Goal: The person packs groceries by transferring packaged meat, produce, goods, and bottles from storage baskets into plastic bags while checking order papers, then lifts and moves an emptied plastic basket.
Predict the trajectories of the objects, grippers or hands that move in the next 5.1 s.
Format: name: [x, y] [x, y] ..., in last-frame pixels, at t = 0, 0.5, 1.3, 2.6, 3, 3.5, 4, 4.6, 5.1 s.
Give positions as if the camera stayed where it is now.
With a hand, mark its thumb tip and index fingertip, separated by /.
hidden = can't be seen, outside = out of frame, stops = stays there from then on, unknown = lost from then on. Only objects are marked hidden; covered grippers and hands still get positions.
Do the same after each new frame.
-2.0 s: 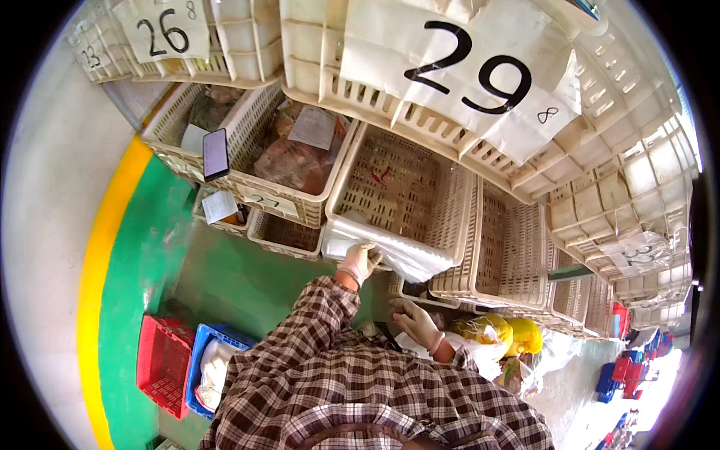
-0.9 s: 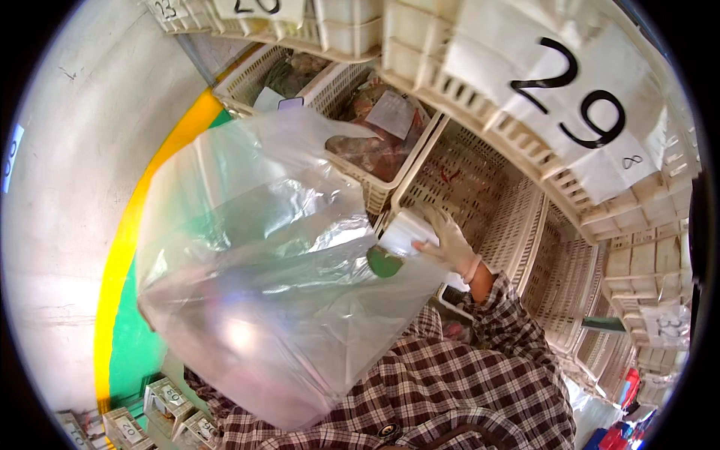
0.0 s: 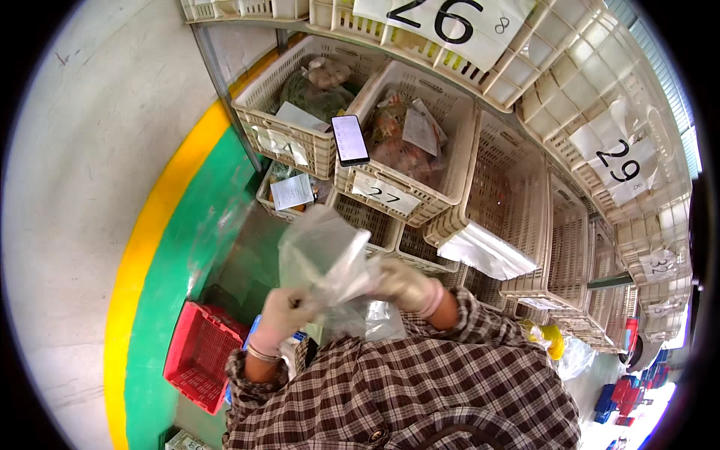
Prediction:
large clear plastic bag: [332, 270] [346, 242] [292, 237] [196, 166] [210, 133] [234, 117] [280, 155] [295, 166] [304, 201]
smartphone: [350, 139] [350, 139] [350, 139] [306, 89] stops
white printed order paper: [421, 132] [421, 132] [421, 132] [421, 132] [421, 132] [421, 132] [421, 132] [396, 152] [360, 181]
left hand: [317, 303]/[313, 304] [306, 268]/[281, 240] [278, 254]/[269, 260] [192, 177]/[192, 181] [196, 143]/[199, 137] [221, 105]/[241, 91] [213, 138]/[220, 131] [308, 193]/[320, 192] [337, 174]/[349, 198]
right hand: [373, 288]/[355, 285] [431, 216]/[433, 214] [353, 173]/[357, 158] [311, 85]/[314, 88] [215, 144]/[210, 152] [200, 175]/[201, 174] [387, 147]/[380, 148] [430, 194]/[430, 191] [378, 186]/[376, 183]

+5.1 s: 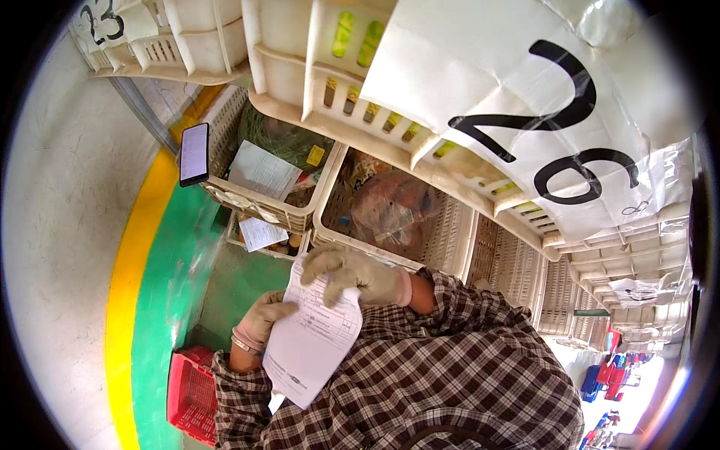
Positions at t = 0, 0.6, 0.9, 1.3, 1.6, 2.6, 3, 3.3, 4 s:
large clear plastic bag: [263, 324] [292, 334] [276, 339] [258, 340] [256, 325] [340, 319] [334, 312] [360, 337] [312, 332]
white printed order paper: [313, 332] [264, 406] [264, 388] [240, 393] [213, 408] [267, 435] outside [385, 424] [322, 380]
clear bag of pink meat: [394, 210] [397, 219] [401, 221] [421, 205] [442, 214] [338, 402] [338, 384] [335, 354] [299, 333]
blue food packet: hidden [347, 231] [347, 231] [347, 231] [347, 231] [347, 231] [347, 231] [347, 231] [383, 208]
left hand: [281, 296]/[308, 294] [237, 391]/[244, 400] [261, 373]/[260, 376] [218, 365]/[228, 371] [217, 368]/[229, 375] [226, 424]/[233, 401] [264, 444]/[278, 439] [308, 420]/[320, 420] [307, 386]/[309, 382]
right hand: [337, 312]/[333, 307] [405, 195]/[409, 185] [417, 222]/[415, 198] [465, 207]/[466, 181] [510, 207]/[495, 188] [421, 389]/[366, 403] [393, 378]/[353, 368] [359, 349]/[336, 337] [406, 196]/[393, 191]

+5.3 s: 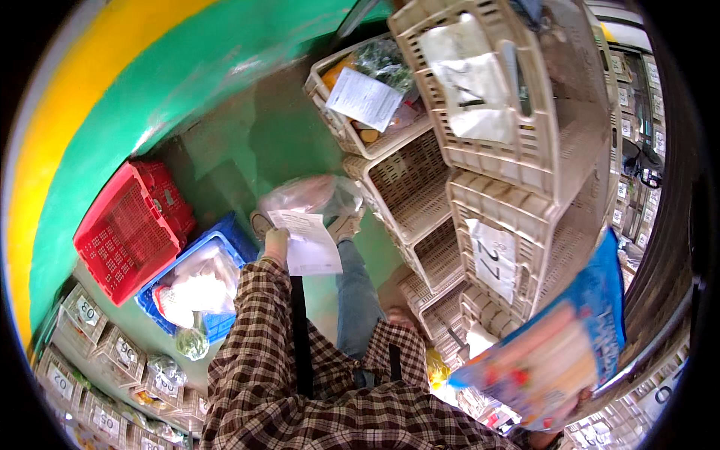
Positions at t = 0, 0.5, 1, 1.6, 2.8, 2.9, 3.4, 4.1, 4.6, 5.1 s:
large clear plastic bag: [309, 200] [276, 196] [262, 200] [275, 208] [308, 209] [298, 206] [300, 211] [303, 217] [288, 218] [307, 212]
white printed order paper: [306, 242] [237, 257] [251, 274] [233, 237] [278, 242] [284, 244] [295, 249] [310, 256] [282, 267] [288, 245]
clear bag of pink meat: [304, 195] [283, 182] [262, 187] [309, 180] hidden hidden hidden hidden hidden hidden
blue food packet: [551, 349] [309, 238] [297, 206] [280, 203] [303, 205] [297, 200] [299, 205] [301, 211] [281, 203] hidden
yellowish clear snack packets: hidden hidden hidden hidden [533, 178] [522, 182] [521, 218] [411, 245] [319, 217] [311, 205]
left hand: [286, 235]/[286, 236] [245, 243]/[248, 248] [253, 256]/[254, 259] [231, 228]/[239, 233] [265, 242]/[263, 241] [271, 243]/[271, 243] [279, 243]/[278, 243] [286, 252]/[290, 249] [271, 267]/[276, 263] [259, 242]/[261, 243]
right hand: [523, 315]/[516, 300] [326, 229]/[321, 222] [308, 197]/[302, 200] [301, 222]/[309, 218] [536, 176]/[563, 165] [522, 162]/[545, 138] [533, 235]/[532, 232] [436, 254]/[434, 251] [329, 226]/[323, 226] [522, 277]/[554, 244]

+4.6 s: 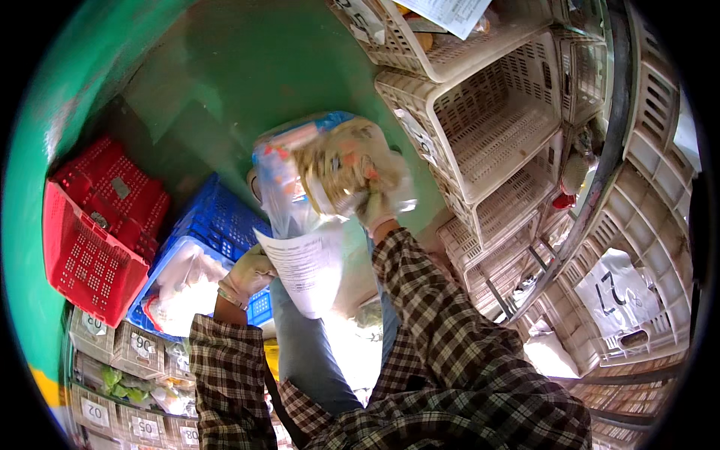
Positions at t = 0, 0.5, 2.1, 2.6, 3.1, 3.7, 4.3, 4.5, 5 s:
large clear plastic bag: [304, 186] [333, 166] [325, 161] [321, 183] [303, 175] [347, 156] [318, 173] [322, 171] [332, 165]
white printed order paper: [304, 268] [307, 219] [295, 214] [330, 253] [325, 266] [322, 226] [301, 226] [278, 246] [322, 216]
blue food packet: [290, 157] hidden hidden [293, 171] [284, 137] hidden hidden hidden hidden
yellowish clear snack packets: [351, 169] [343, 153] [335, 150] [342, 173] [336, 140] [374, 139] [366, 140] [364, 140] [359, 141]
white snack packets: hidden hidden [671, 188] [597, 352] [304, 189] [326, 161] [311, 170] [313, 169] [317, 166]
bagged pale green vegetable: hidden hidden hidden hidden hidden hidden [638, 171] [635, 151] [685, 255]
left hand: [287, 270]/[294, 263] [263, 225]/[267, 225] [276, 217]/[284, 214] [300, 255]/[307, 247] [319, 278]/[321, 279] [283, 251]/[282, 251] [280, 227]/[283, 232] [253, 231]/[258, 236] [297, 230]/[295, 232]

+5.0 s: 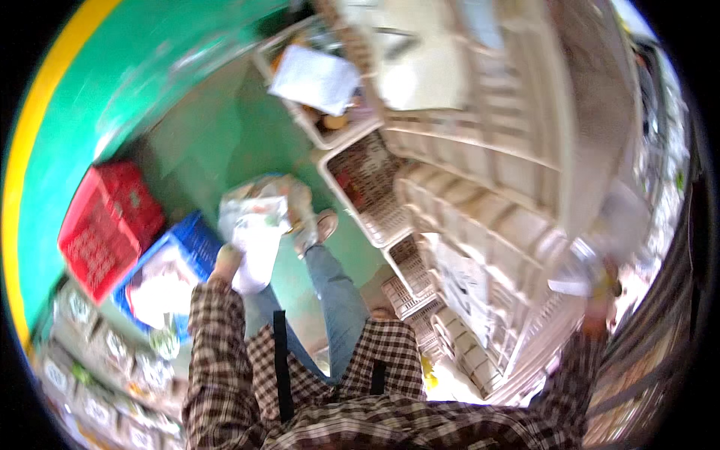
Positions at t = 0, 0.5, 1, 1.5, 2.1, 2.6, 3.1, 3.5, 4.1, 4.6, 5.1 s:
large clear plastic bag: [267, 214] [269, 205] [258, 221] [259, 200] [251, 209] [264, 214] [264, 213] [263, 212] [259, 213] [259, 205] [264, 200]
white printed order paper: [257, 250] [246, 239] [243, 259] [239, 229] [259, 221] [264, 205] [258, 202] [262, 198] [259, 201] [259, 192] [268, 183]
yellowish clear snack packets: [287, 197] [274, 187] [258, 192] hidden hidden hidden hidden hidden hidden hidden hidden
white snack packets: [257, 214] [266, 208] [235, 208] hidden hidden hidden hidden hidden hidden hidden hidden
bagged pale green vegetable: [602, 242] [302, 236] [253, 240] [234, 207] [224, 203] [232, 208] hidden hidden hidden hidden hidden
left hand: [238, 257]/[237, 259] [219, 260]/[219, 259] [233, 265]/[233, 268] [229, 250]/[232, 250] [221, 240]/[231, 228] [243, 260]/[245, 245] [233, 224]/[240, 241] [244, 231]/[244, 247] [223, 238]/[230, 242] [259, 249]/[262, 244] [259, 212]/[246, 218]
right hand: [552, 237]/[569, 211] [284, 270]/[300, 218] [256, 238]/[245, 222] [259, 206]/[253, 207] [250, 192]/[250, 187] [294, 193]/[298, 190] [309, 228]/[306, 230] [295, 233]/[293, 238] [246, 234]/[251, 237] [254, 227]/[243, 222] [270, 225]/[272, 221]

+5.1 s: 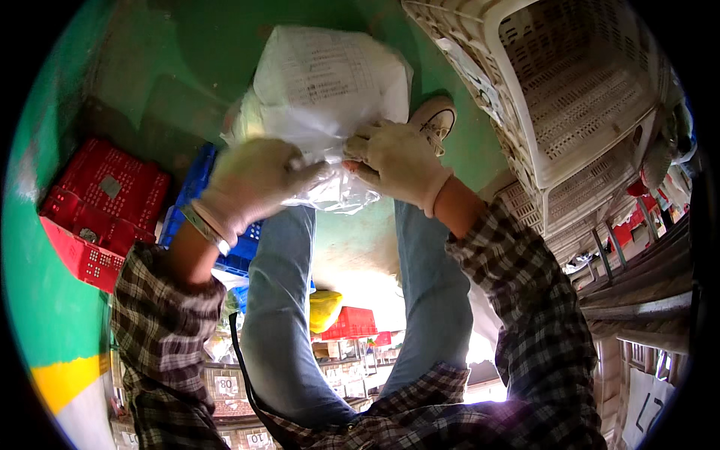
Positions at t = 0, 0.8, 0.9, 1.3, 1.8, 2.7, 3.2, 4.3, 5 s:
large clear plastic bag: [324, 107] [314, 86] [318, 87] [323, 96] [391, 178] [499, 275] [506, 368] [506, 368] hidden
white printed order paper: [326, 79] [313, 60] [317, 63] [334, 68] [386, 152] hidden hidden hidden hidden
left hand: [318, 156]/[290, 171] [309, 185]/[319, 156] [309, 186]/[312, 151] [367, 110]/[380, 115] [371, 221]/[375, 230] [341, 331]/[336, 320] unknown
right hand: [350, 168]/[352, 155] [323, 157]/[299, 123] [331, 166]/[311, 139] [277, 169]/[268, 163] [333, 214]/[332, 196] [471, 272]/[467, 266] outside unknown

